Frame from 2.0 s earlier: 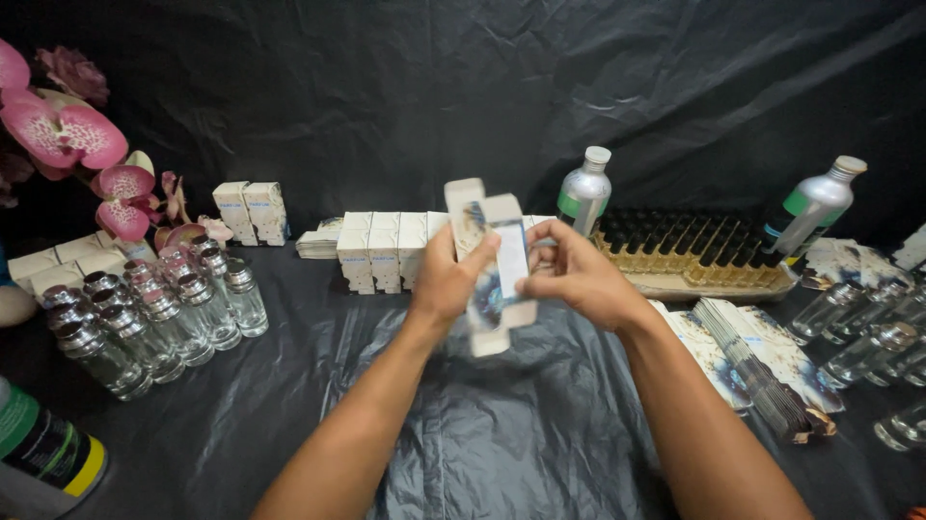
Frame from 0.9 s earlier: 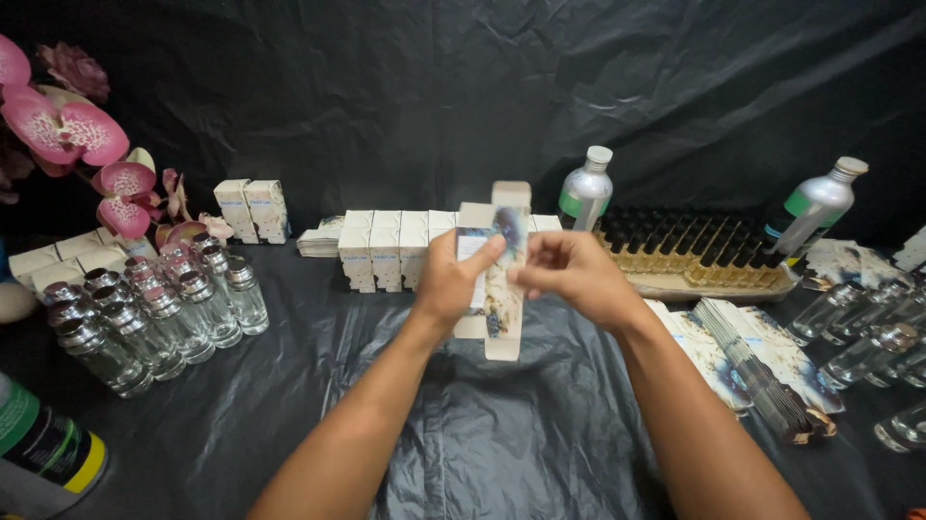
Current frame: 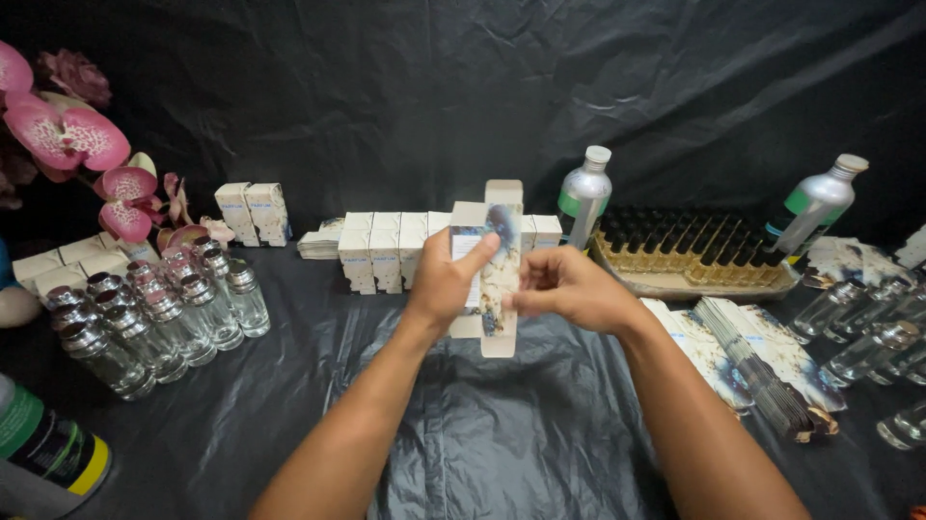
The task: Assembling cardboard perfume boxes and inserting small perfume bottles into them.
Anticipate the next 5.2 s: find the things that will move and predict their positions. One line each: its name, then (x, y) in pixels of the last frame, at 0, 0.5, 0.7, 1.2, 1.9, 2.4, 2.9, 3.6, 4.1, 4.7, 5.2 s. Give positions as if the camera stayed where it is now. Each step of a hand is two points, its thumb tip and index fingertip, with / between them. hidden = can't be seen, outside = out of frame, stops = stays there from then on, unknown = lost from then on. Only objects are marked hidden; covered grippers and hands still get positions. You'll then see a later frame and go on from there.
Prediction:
printed cardboard perfume box: (489, 269) (484, 267) (489, 271) (488, 269) (493, 277) (499, 274) (502, 279) (492, 299) stops
left hand: (503, 232)/(495, 249) (495, 228)/(485, 245) (500, 233)/(491, 249) (495, 229)/(489, 252) (506, 236)/(495, 256) (510, 260)/(498, 252) (520, 289)/(504, 247) (504, 310)/(483, 262) (500, 314)/(473, 262) (502, 323)/(475, 271) (502, 322)/(474, 272)
right hand: (503, 305)/(515, 295) (496, 298)/(505, 295) (502, 285)/(509, 285) (502, 307)/(513, 295) (505, 303)/(514, 292) (517, 265)/(511, 265) (527, 257)/(524, 254) (487, 231)/(485, 234) (499, 241)/(490, 236) (493, 248)/(489, 243) (488, 246)/(485, 243)

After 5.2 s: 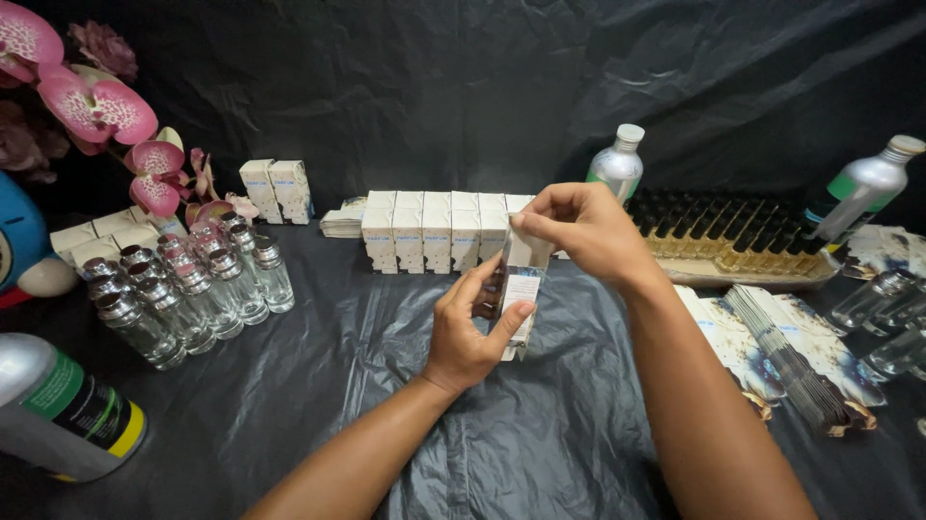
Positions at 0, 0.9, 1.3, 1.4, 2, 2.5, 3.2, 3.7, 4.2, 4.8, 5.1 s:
printed cardboard perfume box: (522, 285) (520, 286) (520, 286) (521, 286) (521, 287) (520, 289) (511, 282) (513, 291) (506, 292) (496, 280) (498, 265)
left hand: (528, 303)/(500, 252) (527, 303)/(500, 253) (528, 305)/(502, 254) (527, 304)/(501, 254) (527, 305)/(502, 255) (525, 306)/(491, 242) (521, 297)/(490, 229) (528, 300)/(514, 254) (517, 289)/(486, 245) (501, 263)/(469, 234) (485, 259)/(444, 236)
right hand: (515, 226)/(512, 222) (524, 224)/(513, 220) (525, 228)/(517, 224) (527, 228)/(516, 223) (524, 227)/(513, 222) (521, 241)/(510, 225) (525, 239)/(518, 226) (525, 233)/(514, 219) (508, 243)/(508, 237) (512, 282)/(506, 223) (521, 277)/(521, 214)

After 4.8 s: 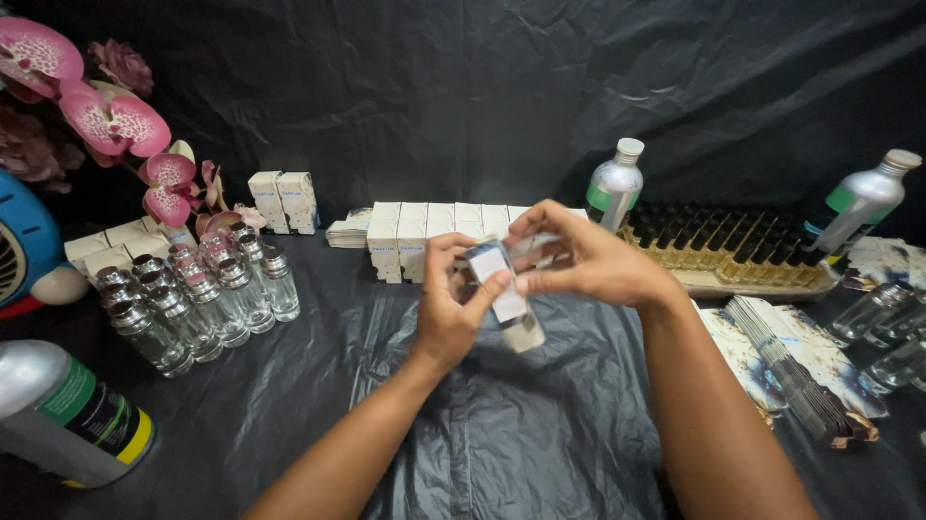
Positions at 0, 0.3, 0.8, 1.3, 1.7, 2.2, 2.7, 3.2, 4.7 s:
printed cardboard perfume box: (501, 289) (502, 274) (521, 259) (597, 279) (651, 288) (663, 288) (618, 288) (521, 299) (508, 304)
small perfume bottle with black cap: hidden hidden hidden hidden hidden (750, 260) (707, 222) (538, 249) hidden
left hand: (505, 273)/(473, 244) (489, 268)/(449, 246) (518, 307)/(493, 261) (604, 313)/(579, 280) (660, 320)/(640, 281) (679, 313)/(662, 274) (634, 316)/(611, 275) (539, 320)/(512, 284) (516, 320)/(500, 271)
right hand: (516, 291)/(510, 234) (525, 286)/(525, 224) (518, 278)/(527, 194) (644, 210)/(619, 219) (745, 234)/(741, 228) (749, 256)/(742, 243) (726, 207)/(728, 191) (555, 233)/(551, 218) (519, 282)/(522, 258)

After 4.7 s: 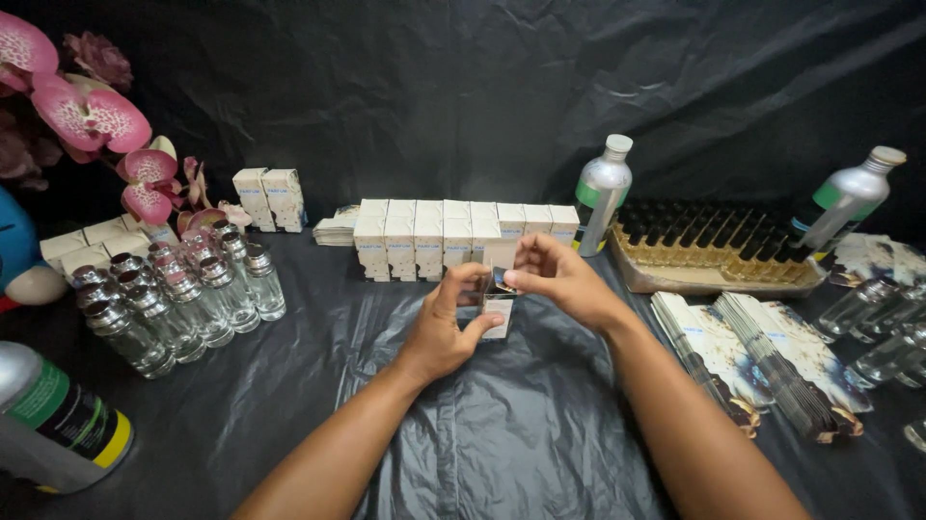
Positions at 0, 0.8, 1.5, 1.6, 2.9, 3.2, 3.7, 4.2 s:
left hand: (504, 317)/(488, 267) (512, 321)/(514, 283) stops
right hand: (508, 278)/(510, 254) (503, 238)/(497, 246) (511, 256)/(501, 245) (502, 256)/(496, 247) (504, 254)/(499, 249) (495, 257)/(496, 250) stops

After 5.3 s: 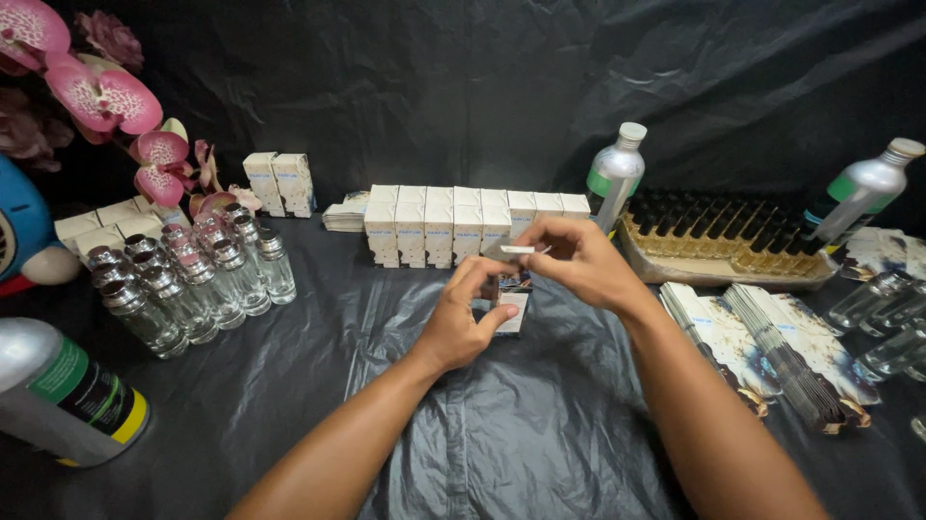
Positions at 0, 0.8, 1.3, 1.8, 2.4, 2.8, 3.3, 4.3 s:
printed cardboard perfume box: (512, 300) (509, 300) (508, 298) (507, 297) (511, 293) (511, 288) (533, 255) (524, 242)
left hand: (517, 308)/(515, 271) (517, 306)/(493, 268) (517, 304)/(491, 269) (512, 302)/(499, 272) (501, 290)/(498, 270) (522, 312)/(497, 268) (501, 276)/(498, 247) (513, 243)/(511, 212)
right hand: (516, 264)/(510, 250) (513, 288)/(519, 277) (510, 290)/(520, 278) (515, 292)/(509, 277) (526, 293)/(504, 274) (532, 299)/(523, 267) (546, 260)/(544, 236) (528, 255)/(526, 218)

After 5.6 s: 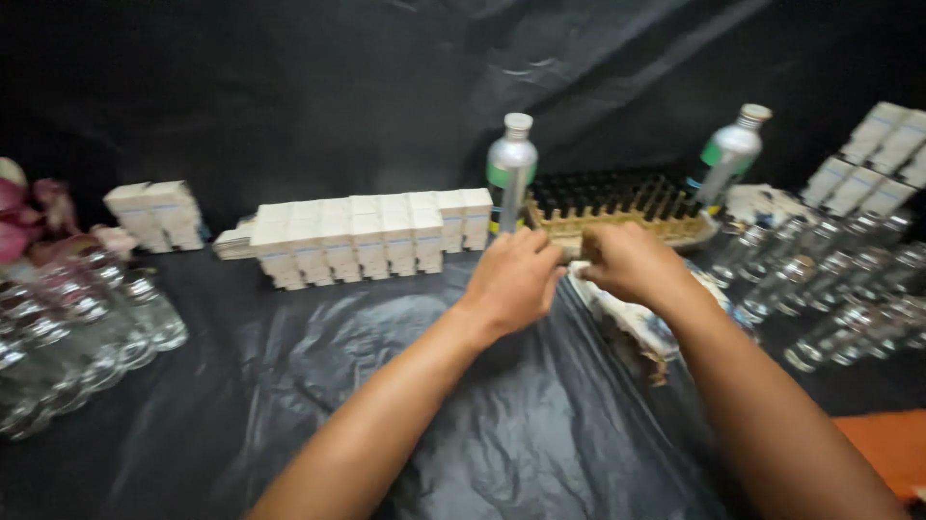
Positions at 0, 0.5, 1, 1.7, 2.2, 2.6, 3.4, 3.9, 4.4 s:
printed cardboard perfume box: (634, 318) (634, 318) (635, 296) (517, 262) (438, 269) (419, 268) (401, 271) (395, 270) (381, 265)
left hand: (560, 274)/(556, 262) (617, 321)/(614, 316) (627, 309)/(622, 274) (543, 269)/(503, 227) (457, 273)/(445, 245) (435, 260)/(431, 238) (419, 239)/(416, 242) (415, 241)/(409, 238) (394, 232)/(391, 231)
right hand: (583, 270)/(592, 260) (631, 314)/(648, 294) (639, 286)/(643, 272) (510, 244)/(518, 213) (433, 259)/(453, 181) (449, 225)/(459, 197) (434, 249)/(447, 201) (435, 243)/(444, 202) (417, 285)/(416, 241)

